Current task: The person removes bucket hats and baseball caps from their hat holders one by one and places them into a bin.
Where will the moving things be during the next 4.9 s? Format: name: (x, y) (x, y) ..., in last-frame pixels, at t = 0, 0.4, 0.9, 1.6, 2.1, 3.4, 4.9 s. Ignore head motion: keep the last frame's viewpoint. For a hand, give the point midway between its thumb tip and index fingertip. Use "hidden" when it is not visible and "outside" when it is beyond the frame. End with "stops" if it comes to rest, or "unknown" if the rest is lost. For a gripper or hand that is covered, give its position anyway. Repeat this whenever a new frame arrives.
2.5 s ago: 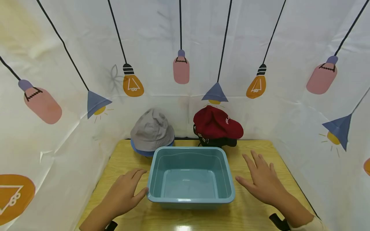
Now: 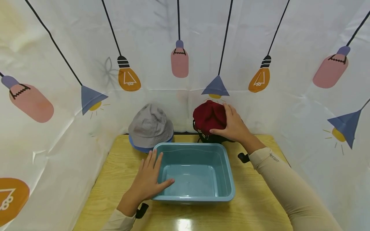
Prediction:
red baseball cap: (210, 117) (210, 117) (210, 118) (210, 117) (210, 116) (204, 118) (190, 146)
right hand: (218, 116) (217, 116) (218, 114) (218, 113) (220, 110) (216, 112) (197, 138)

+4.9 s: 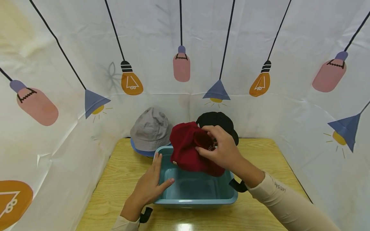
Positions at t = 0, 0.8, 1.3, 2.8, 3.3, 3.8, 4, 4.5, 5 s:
red baseball cap: (194, 148) (189, 161) (187, 166) (186, 175) (185, 179) (186, 181) (185, 183) stops
right hand: (200, 141) (192, 153) (189, 158) (185, 168) (184, 172) (183, 174) (183, 176) (180, 180) (179, 184)

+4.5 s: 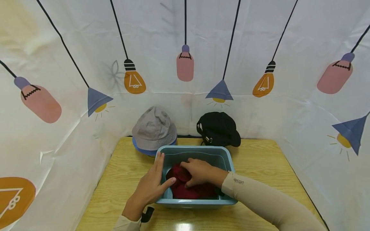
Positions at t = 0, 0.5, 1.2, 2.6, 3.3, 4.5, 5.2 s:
red baseball cap: (186, 184) (185, 185) (185, 186) (187, 185) (186, 185) (193, 184) (193, 184)
right hand: (182, 180) (180, 184) (180, 188) (178, 196) (178, 189) (183, 162) (190, 144)

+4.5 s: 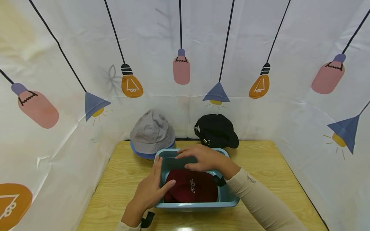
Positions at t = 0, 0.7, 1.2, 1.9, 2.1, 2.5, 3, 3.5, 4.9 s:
right hand: (180, 164) (188, 146) (195, 135) (208, 122) (209, 121) (213, 121) (216, 121) (218, 121) (221, 120)

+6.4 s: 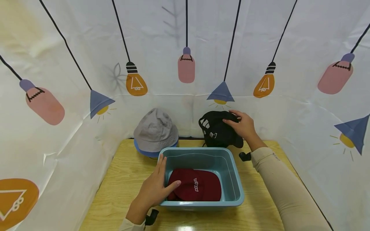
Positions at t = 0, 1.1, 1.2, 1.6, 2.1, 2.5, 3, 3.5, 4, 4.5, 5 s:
black baseball cap: (220, 128) (223, 122) (223, 120) (225, 116) (225, 114) (222, 115) (218, 117) (216, 122) (212, 130) (207, 141) (203, 149)
right hand: (229, 115) (229, 106) (230, 105) (232, 100) (233, 98) (230, 99) (227, 101) (222, 106) (217, 114) (210, 125) (206, 132)

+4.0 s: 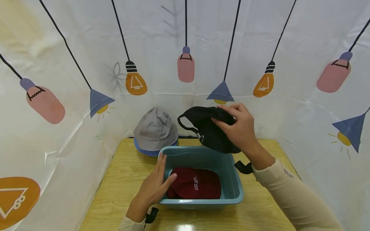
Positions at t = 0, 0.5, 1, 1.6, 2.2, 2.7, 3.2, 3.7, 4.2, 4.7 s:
black baseball cap: (211, 128) (206, 139) (203, 147) (200, 154) (197, 160) (197, 164) (197, 166) (196, 169) (196, 171) (196, 173)
right hand: (217, 113) (209, 124) (205, 131) (199, 139) (196, 145) (194, 150) (194, 153) (191, 156) (189, 160) (188, 163)

